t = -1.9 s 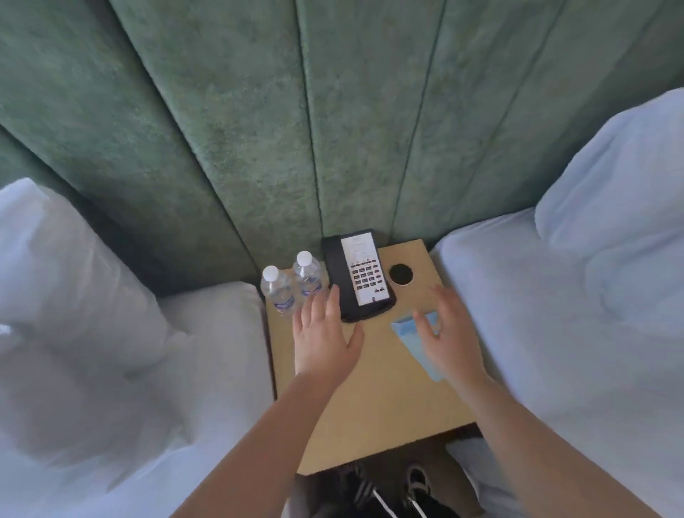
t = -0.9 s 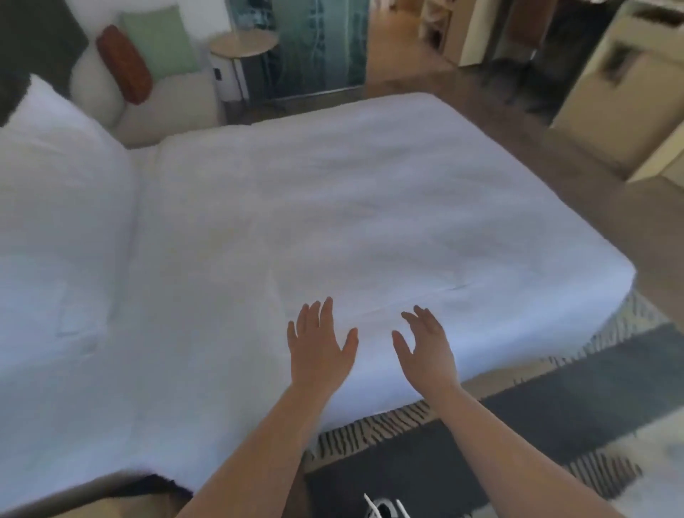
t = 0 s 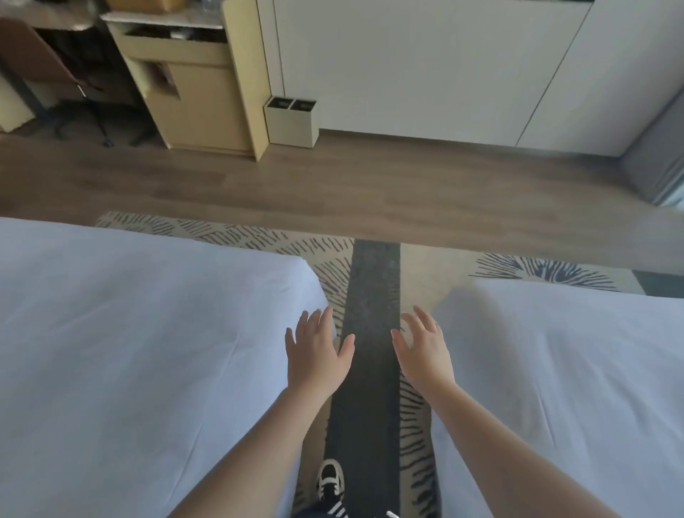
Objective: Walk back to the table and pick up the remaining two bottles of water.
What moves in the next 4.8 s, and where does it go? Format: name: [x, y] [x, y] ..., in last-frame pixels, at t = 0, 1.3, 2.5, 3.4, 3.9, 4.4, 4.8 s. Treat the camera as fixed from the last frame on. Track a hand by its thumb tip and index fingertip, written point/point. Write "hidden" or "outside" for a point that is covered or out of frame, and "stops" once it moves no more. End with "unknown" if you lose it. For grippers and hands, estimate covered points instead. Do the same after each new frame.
left hand: [354, 333]/[330, 303] [293, 130]/[277, 126] [185, 47]/[172, 45] outside outside outside outside
right hand: [393, 327]/[400, 311] [316, 126]/[316, 125] [202, 44]/[202, 43] outside outside outside outside

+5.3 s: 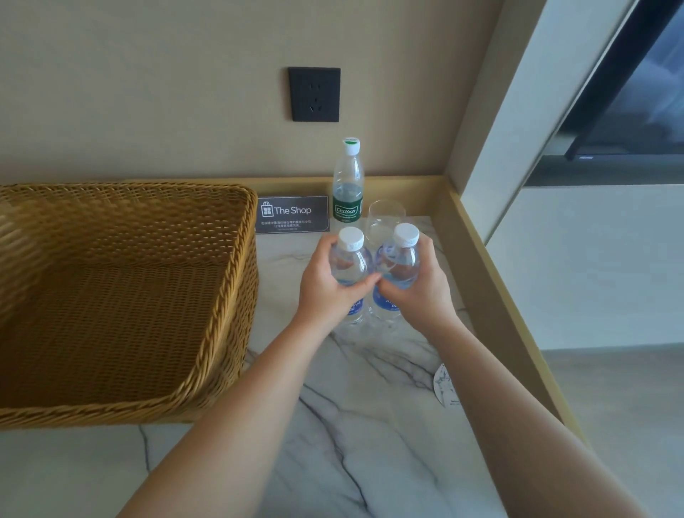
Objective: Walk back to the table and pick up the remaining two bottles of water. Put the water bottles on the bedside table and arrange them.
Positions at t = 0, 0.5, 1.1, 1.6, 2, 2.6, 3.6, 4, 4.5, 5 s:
clear water bottle with blue label: [349, 276] [356, 333] outside hidden hidden hidden hidden hidden hidden hidden
clear water bottle with blue label: [394, 272] [420, 346] outside hidden hidden hidden hidden hidden hidden hidden
left hand: [377, 276]/[350, 244] [390, 341]/[358, 297] outside unknown
right hand: [375, 281]/[397, 236] [396, 340]/[438, 304] outside unknown

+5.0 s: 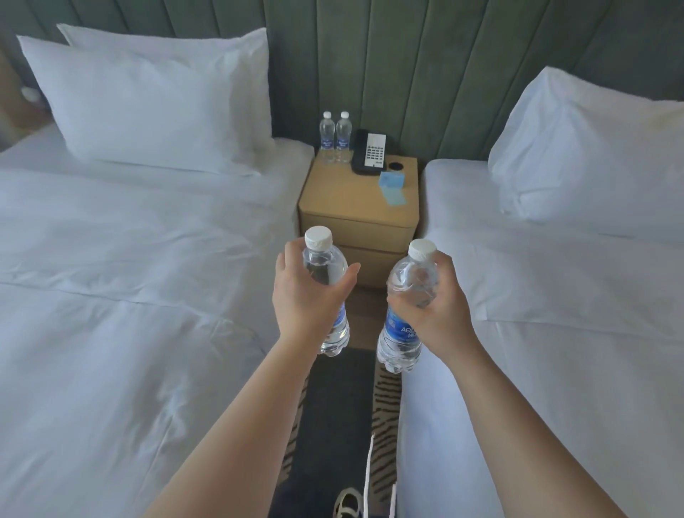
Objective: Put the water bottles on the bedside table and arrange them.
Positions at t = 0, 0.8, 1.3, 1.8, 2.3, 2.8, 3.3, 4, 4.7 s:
clear water bottle with blue label: [325, 290] [306, 139] [311, 120] [333, 119] [331, 146] [332, 155] stops
clear water bottle with blue label: [407, 307] [349, 145] [348, 130] [359, 121] [353, 145] [352, 153] stops
left hand: [356, 266]/[315, 248] [323, 121]/[301, 113] [325, 106]/[306, 99] [346, 109]/[331, 102] [342, 140]/[328, 133] [343, 153]/[330, 143] [329, 118]/[319, 125] [332, 127]/[328, 122] [336, 120]/[329, 115]
right hand: [390, 294]/[414, 252] [337, 131]/[352, 114] [337, 120]/[348, 102] [350, 114]/[358, 102] [346, 144]/[354, 132] [341, 152]/[352, 144] [353, 114]/[359, 119] [342, 131]/[347, 123] [344, 125]/[352, 119]

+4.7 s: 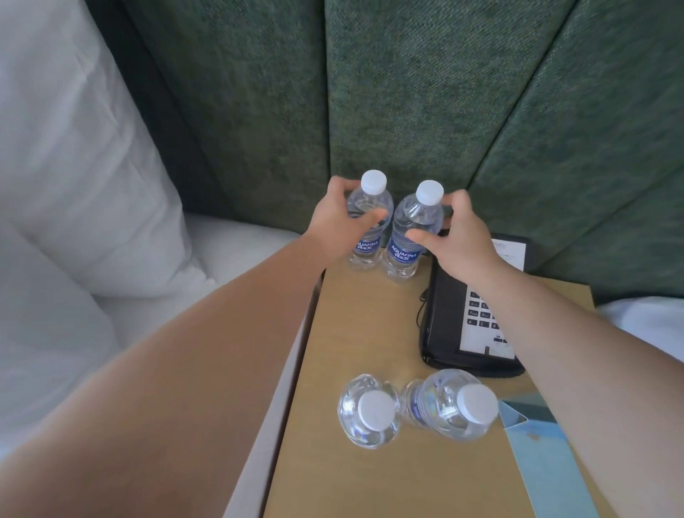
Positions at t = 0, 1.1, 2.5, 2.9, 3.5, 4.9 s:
clear water bottle with blue label: [370, 410] [370, 410] [402, 446] [575, 392] [611, 269] [572, 248]
clear water bottle with blue label: [449, 404] [449, 404] [462, 442] [638, 420] [676, 284] [613, 255]
left hand: [382, 213]/[360, 189] [400, 430]/[386, 346] [435, 484]/[425, 415] [638, 439]/[600, 358] [654, 276]/[623, 239] [610, 252]/[567, 223]
right hand: [407, 232]/[433, 207] [494, 398]/[468, 332] [446, 480]/[460, 409] [668, 441]/outside outside [619, 255]/[650, 234]

